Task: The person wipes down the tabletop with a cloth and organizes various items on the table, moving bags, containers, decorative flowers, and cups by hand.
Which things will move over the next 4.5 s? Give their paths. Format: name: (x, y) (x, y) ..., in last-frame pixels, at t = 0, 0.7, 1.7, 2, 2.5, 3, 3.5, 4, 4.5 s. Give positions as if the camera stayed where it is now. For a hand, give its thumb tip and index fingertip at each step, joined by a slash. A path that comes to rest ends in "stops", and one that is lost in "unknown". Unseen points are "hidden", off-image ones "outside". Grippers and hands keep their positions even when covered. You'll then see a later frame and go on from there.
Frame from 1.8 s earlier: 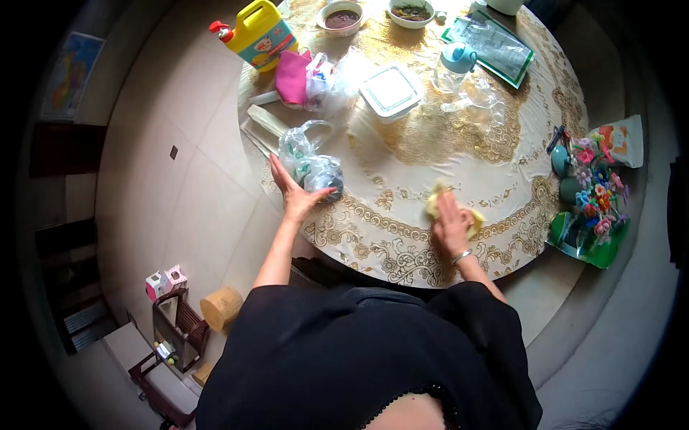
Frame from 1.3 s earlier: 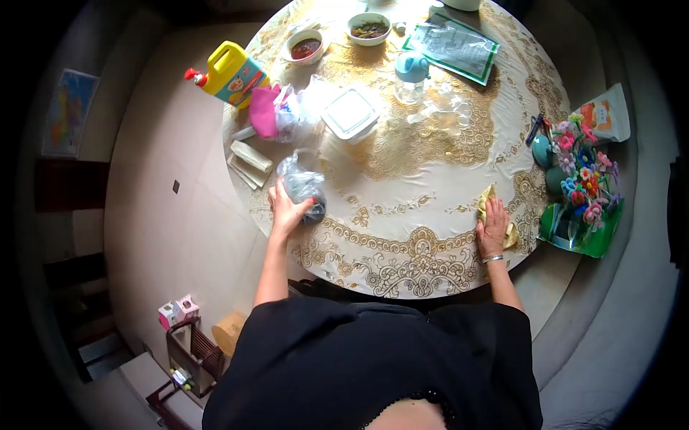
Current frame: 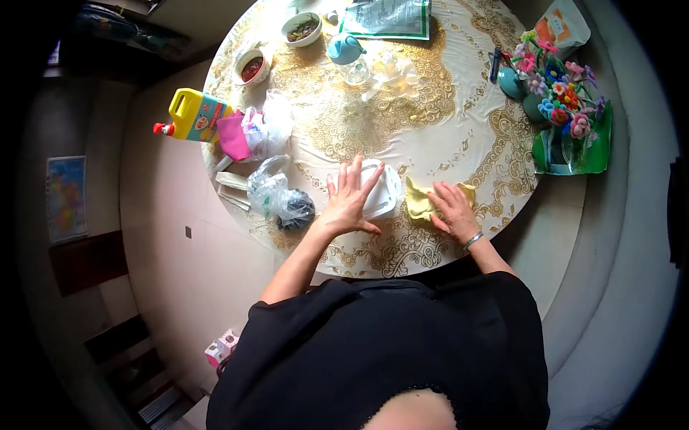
yellow wiping cloth: (433, 198) (433, 199) (516, 117) (451, 175) (517, 184) (447, 223) (445, 221) (492, 174) (491, 175)
square container with white lid: (375, 190) (363, 183) (375, 195) (443, 132) (534, 138) (534, 135) (530, 133) stops
clear plastic wrapper sheet: (392, 77) (392, 77) (392, 77) (392, 77) (392, 77) (392, 77) (392, 77) (396, 76) (407, 134)
left hand: (374, 234)/(383, 165) (399, 207)/(389, 183) (372, 226)/(383, 167) (439, 171)/(455, 107) (516, 159)/(551, 127) (515, 163)/(540, 127) (508, 143)/(543, 132) (416, 98)/(402, 67) (403, 114)/(384, 130)
right hand: (434, 217)/(432, 193) (432, 212)/(436, 192) (505, 125)/(509, 113) (430, 185)/(425, 168) (494, 203)/(495, 188) (431, 243)/(428, 220) (431, 243)/(426, 221) (479, 191)/(483, 171) (478, 189)/(481, 169)

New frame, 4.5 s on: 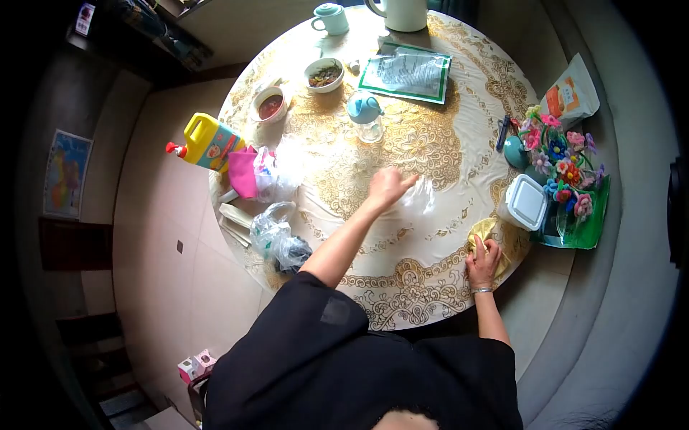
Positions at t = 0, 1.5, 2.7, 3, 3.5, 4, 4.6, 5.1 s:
yellow wiping cloth: (486, 243) (484, 245) (484, 242) (485, 245) (484, 242) (442, 250) (421, 253) (420, 253)
clear plastic wrapper sheet: (411, 198) (387, 215) stops
clear bottle with blue lid: (365, 115) (508, 152) stops
small plastic bag with blue print: (267, 172) (267, 172) (258, 176) (302, 215) (314, 219) (264, 253) (246, 228) (246, 228)
magenta cloth: (243, 172) (243, 172) (243, 172) (243, 172) (243, 172) (243, 172) (247, 174) (293, 181)
left hand: (410, 180)/(389, 193) (495, 176)/(480, 126) (265, 190)/(251, 180) (295, 215)/(290, 208) (306, 219)/(297, 198) (258, 242)/(251, 237) (236, 188)/(231, 183) (254, 182)/(259, 171)
right hand: (472, 255)/(476, 237) (470, 255)/(476, 235) (474, 254)/(478, 236) (475, 254)/(478, 236) (474, 253)/(478, 236) (432, 263)/(434, 244) (414, 267)/(411, 247) (413, 267)/(410, 248)

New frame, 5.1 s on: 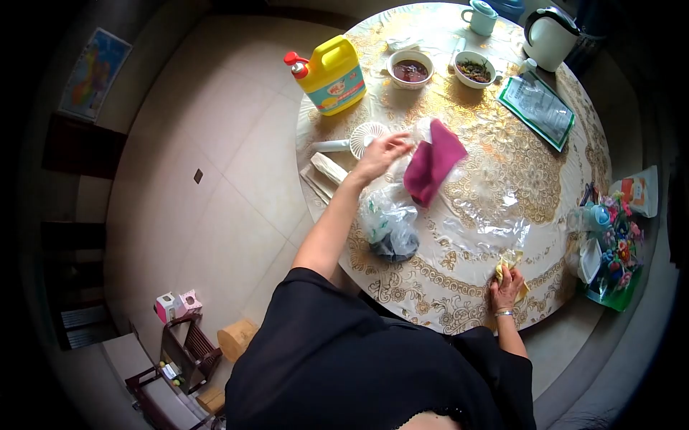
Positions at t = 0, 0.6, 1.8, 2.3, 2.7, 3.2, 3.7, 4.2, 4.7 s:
yellow wiping cloth: (509, 273) (512, 279) (505, 265) (505, 268) (505, 265) (536, 253) (523, 255) stops
small plastic bag with blue print: (359, 193) (359, 193) (359, 193) (359, 193) (359, 193) (359, 193) (373, 205) (382, 178) (382, 178)
magenta cloth: (433, 163) (452, 181) stops
white handheld fan: (364, 141) (365, 127) (599, 256) stops
folded paper napkins: (325, 175) (325, 175) (325, 175) (325, 175) (325, 175) (325, 175) (325, 175) (338, 185) (342, 145)
left hand: (406, 148)/(409, 138) (347, 140)/(345, 127) (583, 287)/(587, 266) (585, 282)/(587, 263) (565, 280)/(573, 254) (375, 224)/(331, 196) (378, 225)/(368, 189) (322, 174)/(332, 171) (352, 168)/(343, 153)
right hand: (496, 283)/(504, 266) (493, 283)/(504, 266) (496, 277)/(505, 268) (494, 282)/(502, 268) (497, 276)/(508, 262) (524, 256)/(534, 243) (510, 262)/(518, 245) (509, 263)/(519, 246) (503, 260)/(516, 246)

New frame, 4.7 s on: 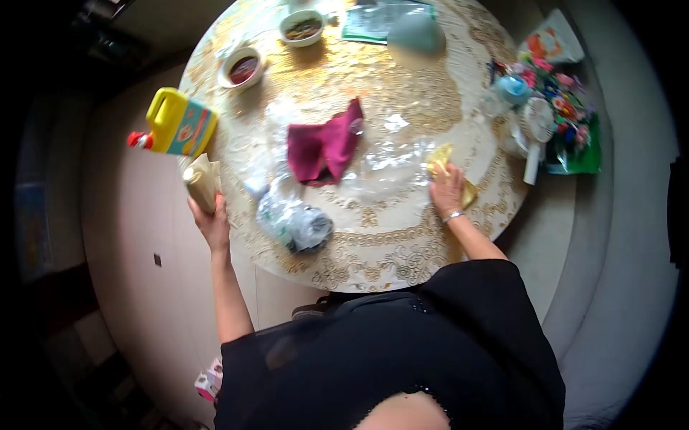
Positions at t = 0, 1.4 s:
yellow wiping cloth: (448, 172) (499, 194)
clear plastic wrapper sheet: (392, 163) (351, 168)
folded paper napkins: (202, 183) (470, 133)
left hand: (220, 197)/(207, 189) (407, 182)/(411, 144)
right hand: (432, 185)/(436, 165) (483, 205)/(491, 187)

